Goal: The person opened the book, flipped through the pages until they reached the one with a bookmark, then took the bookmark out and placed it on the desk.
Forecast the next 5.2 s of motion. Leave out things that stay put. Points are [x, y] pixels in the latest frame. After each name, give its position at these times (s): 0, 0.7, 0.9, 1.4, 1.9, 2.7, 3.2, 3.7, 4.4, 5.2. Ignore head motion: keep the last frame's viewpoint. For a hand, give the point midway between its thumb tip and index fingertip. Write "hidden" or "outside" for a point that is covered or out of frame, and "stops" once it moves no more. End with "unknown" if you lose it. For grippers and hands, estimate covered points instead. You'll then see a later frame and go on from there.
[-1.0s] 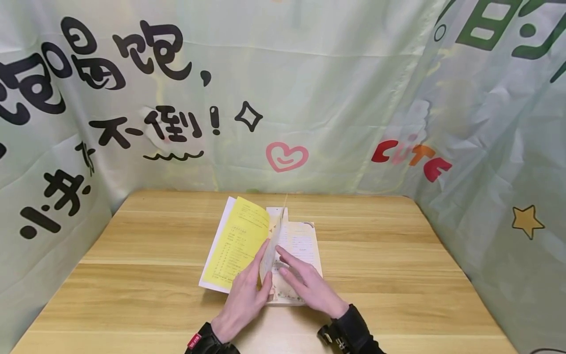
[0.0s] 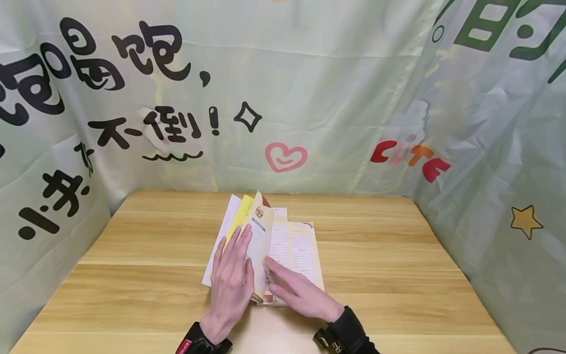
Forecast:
left hand: [253, 247] [262, 256] [265, 261] [271, 271] [277, 282] [279, 288] [280, 294] stops
right hand: [272, 274] [269, 279] [274, 277] [285, 278] [287, 279] [286, 286] [285, 297] [285, 298] [287, 299] [292, 297]

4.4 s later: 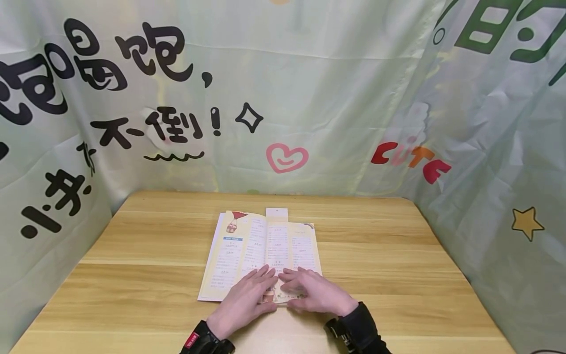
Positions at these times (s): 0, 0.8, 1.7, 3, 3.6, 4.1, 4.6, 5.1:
right hand: [288, 299] [292, 298] [295, 288] [297, 267] [298, 251] [295, 249] [287, 254] [280, 260]

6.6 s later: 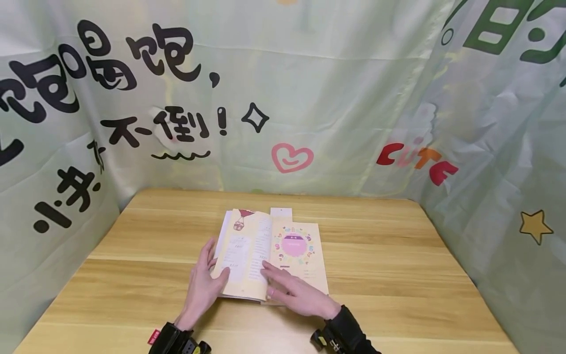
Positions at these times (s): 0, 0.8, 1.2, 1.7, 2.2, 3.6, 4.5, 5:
left hand: [224, 256] [227, 265] [243, 268] [265, 281] [277, 284] [283, 292] unknown
right hand: [268, 282] [265, 288] [266, 286] [287, 282] [300, 289] [302, 298] [306, 297] [307, 296]

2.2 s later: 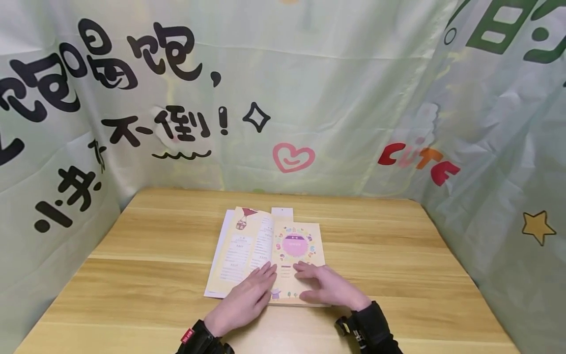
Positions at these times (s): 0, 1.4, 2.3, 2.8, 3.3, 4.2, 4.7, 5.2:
right hand: [301, 289] [304, 298] [307, 298] [308, 296] [308, 293] [308, 282] [308, 274] [307, 263]

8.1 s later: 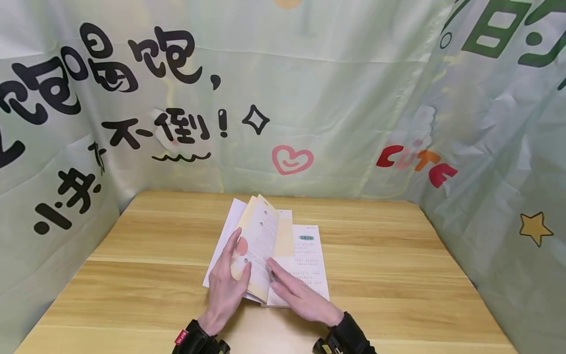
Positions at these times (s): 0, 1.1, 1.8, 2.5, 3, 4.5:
left hand: [248, 250] [245, 259] [252, 266] [260, 270] [262, 273] unknown
right hand: [275, 273] [268, 283] unknown

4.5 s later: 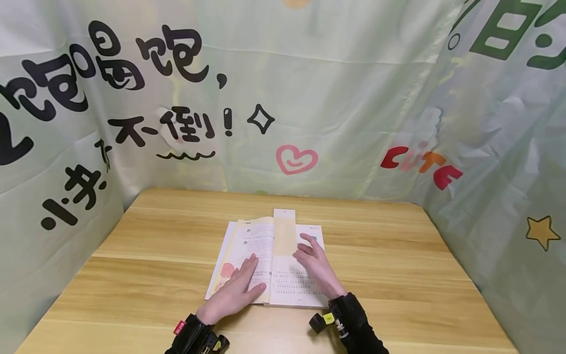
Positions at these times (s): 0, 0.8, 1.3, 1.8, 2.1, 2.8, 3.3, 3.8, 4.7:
beige and white paper bookmark: [285, 239] [285, 239] [285, 238] [285, 239] [285, 238] [290, 241] [304, 240] [331, 237] [342, 241]
right hand: [302, 245] [304, 245] [300, 249] [297, 251] [298, 252] [305, 255] [318, 256] [345, 253] [360, 255]

